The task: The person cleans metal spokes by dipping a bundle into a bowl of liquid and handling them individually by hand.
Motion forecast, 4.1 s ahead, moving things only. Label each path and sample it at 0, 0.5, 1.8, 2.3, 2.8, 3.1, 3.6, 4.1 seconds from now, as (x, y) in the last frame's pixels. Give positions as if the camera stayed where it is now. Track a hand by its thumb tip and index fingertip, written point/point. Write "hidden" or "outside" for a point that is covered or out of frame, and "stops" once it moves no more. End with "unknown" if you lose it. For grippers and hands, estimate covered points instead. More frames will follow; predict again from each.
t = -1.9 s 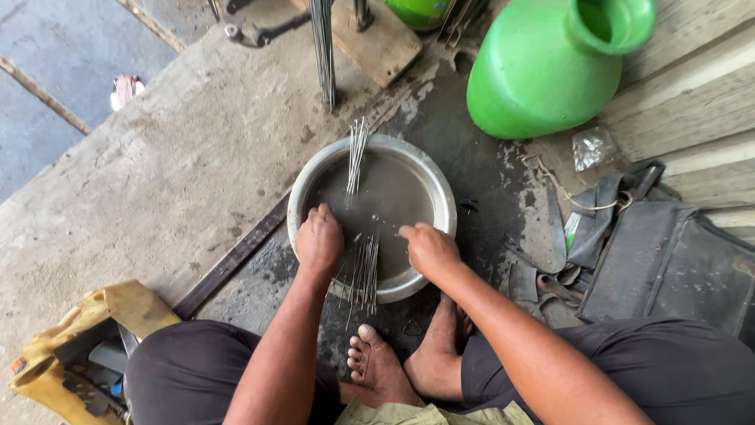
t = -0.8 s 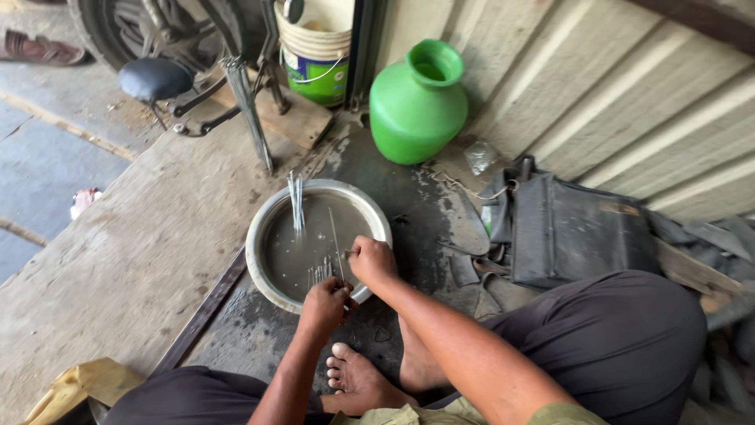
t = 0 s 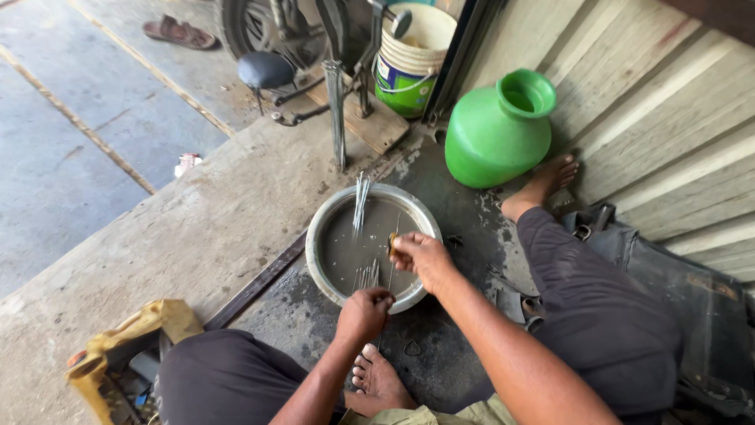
small orange sandpaper piece: (392, 244) (399, 217) (400, 220) (374, 257) (399, 215) (397, 217) (381, 240) (376, 253)
thin metal spoke: (393, 262) (390, 244) (386, 245) (385, 236) (386, 240) (384, 243) stops
left hand: (389, 300)/(392, 302) (378, 276)/(376, 276) (373, 272)/(369, 274) (371, 266)/(370, 270) (369, 272)/(369, 275) (367, 272)/(368, 275) (367, 269)/(371, 278) (366, 272)/(370, 281)
right hand: (397, 241)/(397, 242) (400, 224)/(396, 228) (405, 212)/(402, 220) (376, 253)/(377, 258) (401, 212)/(399, 217) (398, 214)/(396, 219) (381, 240)/(384, 240) (379, 252)/(383, 255)

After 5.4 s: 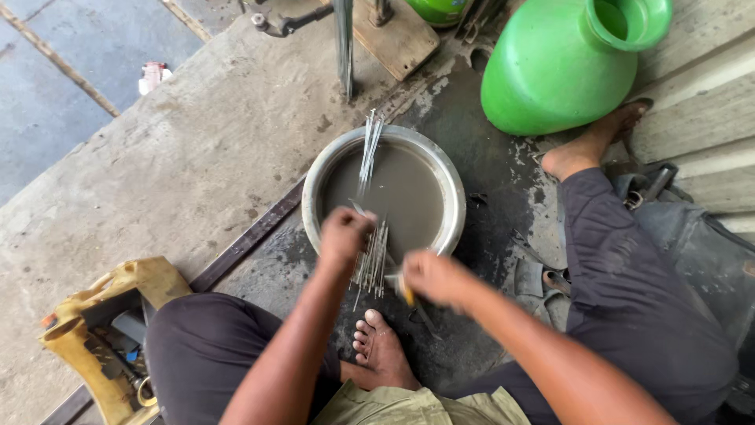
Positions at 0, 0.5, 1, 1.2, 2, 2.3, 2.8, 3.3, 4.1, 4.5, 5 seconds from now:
small orange sandpaper piece: (406, 290) (401, 288) (404, 267) (415, 309) (399, 263) (411, 312) (412, 312) (412, 316) (408, 312) (411, 316) (416, 304)
thin metal spoke: (395, 266) (387, 260) (399, 260) (363, 249) (406, 277) (368, 251) (377, 251) (372, 251) (377, 264) (356, 255) (374, 237)
left hand: (370, 214)/(364, 223) (361, 201)/(368, 204) (366, 205)/(363, 214) (351, 201)/(345, 211) (371, 213)/(378, 214) (342, 207)/(342, 212) (357, 218)/(356, 218) (346, 211)/(349, 208) (350, 217)/(361, 212) (334, 210)/(334, 217) (375, 224)/(368, 232)
right hand: (404, 281)/(407, 289) (398, 275)/(404, 281) (401, 260)/(413, 264) (406, 278)/(413, 283) (397, 254)/(401, 261) (406, 299)/(413, 301) (405, 301)/(412, 309) (405, 305)/(414, 312) (403, 296)/(409, 302) (406, 297)/(412, 300) (409, 291)/(417, 300)

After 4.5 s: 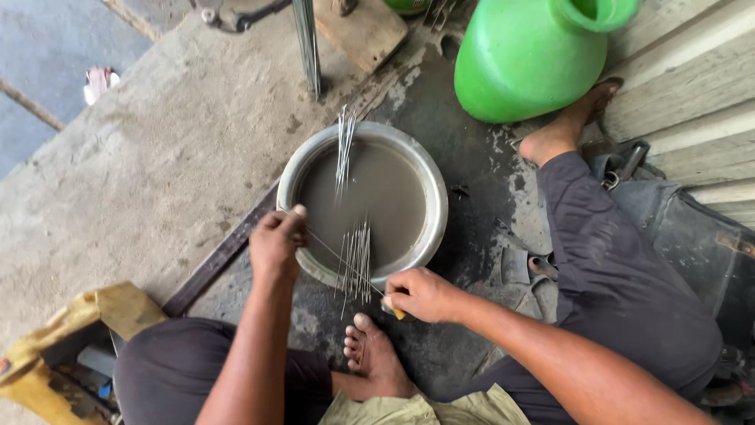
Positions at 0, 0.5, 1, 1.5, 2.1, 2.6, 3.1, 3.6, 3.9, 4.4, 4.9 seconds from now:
small orange sandpaper piece: (395, 311) (399, 298) (406, 298) (406, 201) (396, 193) (410, 159) hidden hidden hidden hidden hidden
thin metal spoke: (334, 254) (352, 233) (345, 230) (384, 207) (396, 205) (405, 194) hidden hidden hidden hidden hidden
left hand: (307, 209)/(308, 216) (351, 220)/(345, 229) (337, 209)/(335, 215) (386, 209)/(384, 205) (391, 215)/(398, 207) (397, 208)/(399, 200) (374, 197)/(379, 190) (325, 199)/(323, 202) (354, 237)/(350, 237) (366, 234)/(362, 236) (364, 234)/(359, 239)
right hand: (389, 292)/(395, 294) (391, 286)/(400, 294) (399, 281)/(408, 280) (409, 203)/(407, 197) (402, 190)/(397, 198) (417, 154)/(412, 163) (470, 83)/(458, 90) (408, 227)/(400, 219) (410, 231)/(408, 224) (399, 231)/(395, 226) (412, 213)/(410, 211)

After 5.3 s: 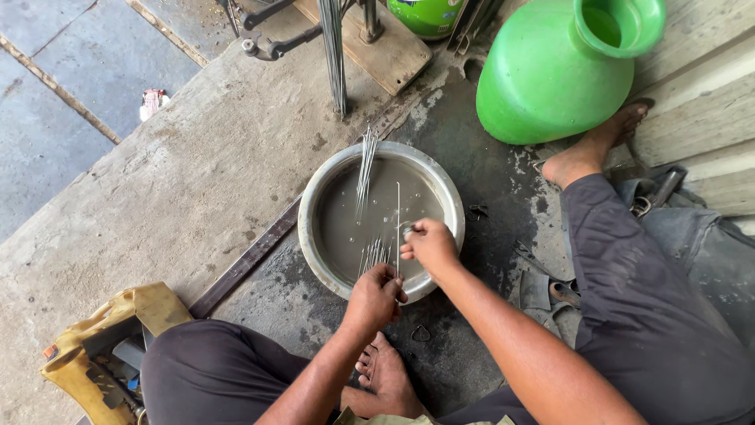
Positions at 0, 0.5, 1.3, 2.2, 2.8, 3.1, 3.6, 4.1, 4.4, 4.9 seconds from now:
small orange sandpaper piece: (407, 230) (408, 236) (412, 248) (437, 224) (454, 195) (451, 201) (440, 209) (443, 206) (461, 189) (455, 184)
thin metal spoke: (398, 238) (413, 231) (420, 232) (425, 250) (433, 241) (429, 239) (434, 247) (439, 247) (447, 231) (445, 220)
left hand: (400, 277)/(400, 283) (402, 275)/(404, 275) (409, 273)/(407, 277) (407, 281)/(411, 294) (410, 284)/(405, 290) (408, 281)/(404, 284) (428, 299)/(422, 299) (426, 312)/(432, 312) (429, 308)/(424, 308) (422, 291)/(422, 296)
right hand: (406, 232)/(406, 229) (416, 231)/(412, 233) (419, 244)/(418, 247) (439, 230)/(443, 230) (451, 205)/(456, 212) (451, 196)/(452, 203) (447, 198)/(445, 203) (450, 198)/(449, 203) (465, 181)/(463, 186) (450, 192)/(454, 196)

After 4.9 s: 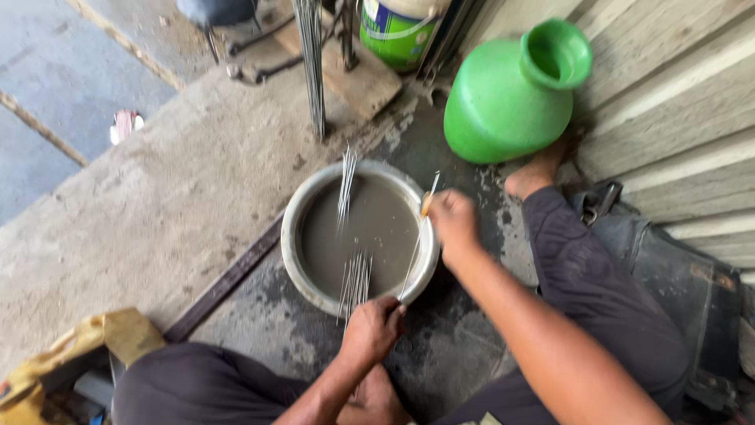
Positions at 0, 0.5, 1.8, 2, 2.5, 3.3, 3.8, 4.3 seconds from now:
small orange sandpaper piece: (426, 205) (406, 243) (386, 276) (397, 301) (390, 315) (380, 317) (393, 359) (376, 322)
thin metal spoke: (419, 238) (411, 227) (389, 225) (376, 257) (379, 303) (377, 310) (346, 303) (373, 313)
left hand: (400, 305)/(400, 310) (396, 297)/(403, 299) (398, 296)/(399, 302) (370, 277)/(371, 273) (366, 278)/(356, 286) (348, 269)/(358, 265) (331, 264)/(325, 278) (347, 269)/(355, 263)
right hand: (421, 213)/(426, 217) (408, 241)/(414, 250) (394, 269)/(394, 274) (395, 291)/(396, 294) (383, 306)/(386, 313) (377, 315)/(380, 321) (388, 334)/(393, 341) (374, 320)/(376, 325)

